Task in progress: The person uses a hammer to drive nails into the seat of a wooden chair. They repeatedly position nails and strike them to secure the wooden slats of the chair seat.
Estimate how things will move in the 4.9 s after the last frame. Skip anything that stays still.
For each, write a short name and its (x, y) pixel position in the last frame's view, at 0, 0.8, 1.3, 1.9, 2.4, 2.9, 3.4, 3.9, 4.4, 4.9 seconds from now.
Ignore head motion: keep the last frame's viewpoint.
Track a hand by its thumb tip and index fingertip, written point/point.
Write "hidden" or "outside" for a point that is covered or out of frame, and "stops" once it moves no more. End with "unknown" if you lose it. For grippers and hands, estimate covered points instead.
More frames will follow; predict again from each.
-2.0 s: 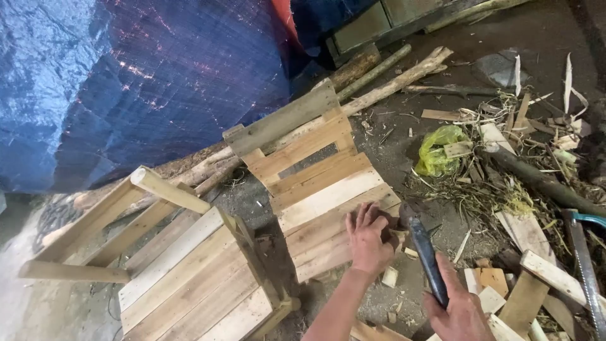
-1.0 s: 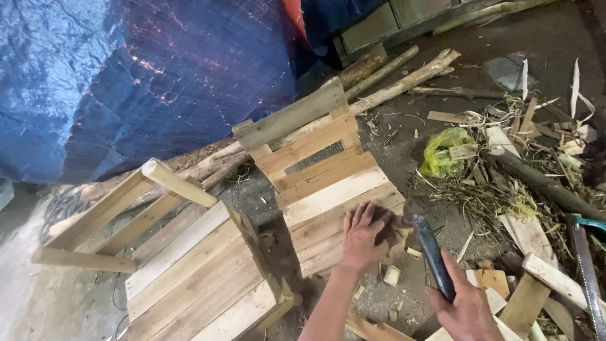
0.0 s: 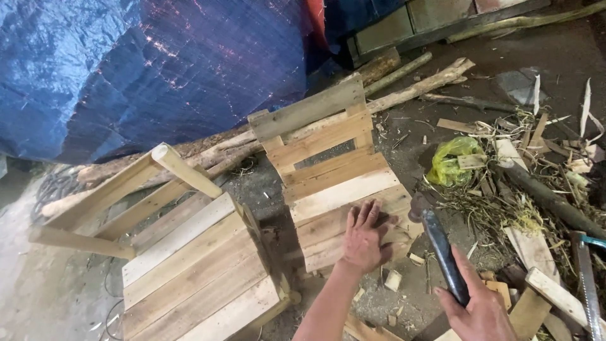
claw hammer with dark handle: (437, 239) (429, 237) (448, 228) (436, 228) (432, 224) (423, 220) (427, 237) (430, 240) (432, 243) (438, 254)
left hand: (395, 248)/(395, 224) (384, 242)/(395, 223) (399, 247)/(396, 213) (375, 244)/(391, 209) (375, 243)/(387, 205) (400, 245)/(387, 204) (393, 245)/(386, 206) (391, 237)/(387, 206) (386, 232)/(389, 206) (397, 242)/(387, 207)
right hand: (437, 291)/(455, 242) (437, 288)/(447, 242) (456, 290)/(459, 259) (459, 280)/(461, 231) (472, 278)/(458, 228) (471, 264)/(455, 229) (471, 284)/(446, 234) (469, 294)/(456, 243) (468, 296)/(455, 245) (466, 308)/(458, 254)

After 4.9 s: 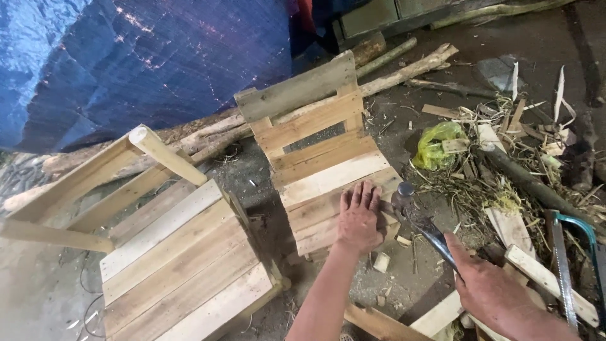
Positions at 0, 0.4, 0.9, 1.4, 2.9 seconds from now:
claw hammer with dark handle: (429, 232) (432, 237) (461, 203) (441, 244) (541, 266)
left hand: (389, 222)/(379, 188) (387, 224)/(380, 188) (395, 232)/(380, 190) (393, 231)/(381, 187) (363, 320)/(378, 295)
right hand: (456, 282)/(448, 231) (446, 285)/(445, 256) (467, 263)/(484, 223) (447, 293)/(443, 275) outside/(531, 316)

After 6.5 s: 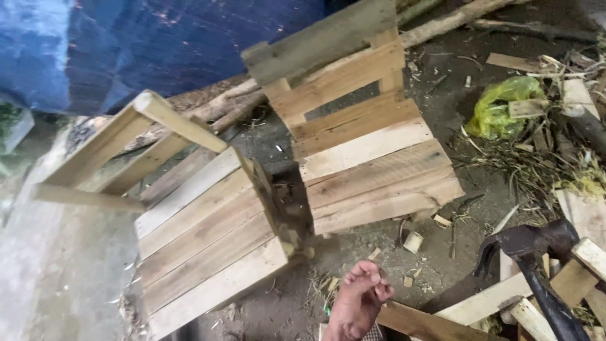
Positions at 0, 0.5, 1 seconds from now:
left hand: (380, 274)/(374, 269) (342, 313)/(349, 282) outside/(391, 306)

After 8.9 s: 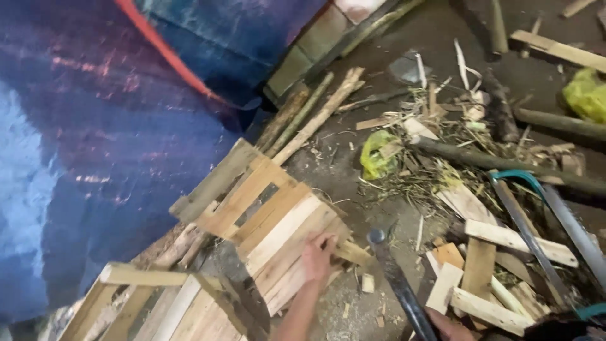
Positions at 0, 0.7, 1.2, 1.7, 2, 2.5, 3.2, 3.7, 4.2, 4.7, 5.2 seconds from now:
claw hammer with dark handle: (394, 277) (449, 291) (443, 292) (438, 290) (426, 288) (394, 250) (359, 241) (355, 244) (355, 246) (361, 246) (357, 241)
left hand: (335, 240)/(337, 238) (339, 237)/(337, 236) (343, 236)/(342, 238) (340, 238)/(342, 238) (341, 236)/(341, 237) (337, 239)/(339, 239) (334, 240)/(332, 244) (335, 240)/(336, 240) (334, 241)/(334, 240) (332, 242)/(333, 242) (333, 251)/(326, 247)
right hand: (415, 336)/(411, 307) outside/(440, 321) outside/(435, 323) outside/(440, 336) (451, 330)/(432, 309) (417, 283)/(407, 278) (376, 282)/(377, 245) (372, 285)/(374, 247) (371, 284)/(369, 251) (379, 283)/(378, 249) (377, 284)/(377, 245)

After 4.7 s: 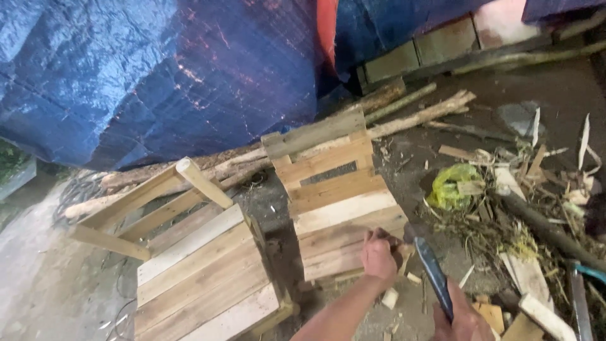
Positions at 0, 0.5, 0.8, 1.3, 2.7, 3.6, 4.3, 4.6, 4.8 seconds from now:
claw hammer with dark handle: (429, 263) (430, 257) (423, 263) (428, 263) (431, 258) (429, 260) (427, 262) (428, 262) (450, 259)
left hand: (397, 244)/(398, 245) (397, 253)/(390, 245) (391, 255)/(391, 244) (390, 255)/(390, 251) (381, 239)/(379, 232) (398, 250)/(391, 246) (393, 254)/(389, 242) (394, 259)/(389, 243) (388, 274)/(386, 247)
right hand: (434, 306)/(447, 274) (435, 307)/(451, 272) (432, 306)/(443, 271) (437, 308)/(450, 273) (441, 312)/(456, 271) (437, 307)/(448, 272) (434, 310)/(448, 275) (437, 311)/(446, 277) (446, 310)/(466, 278)

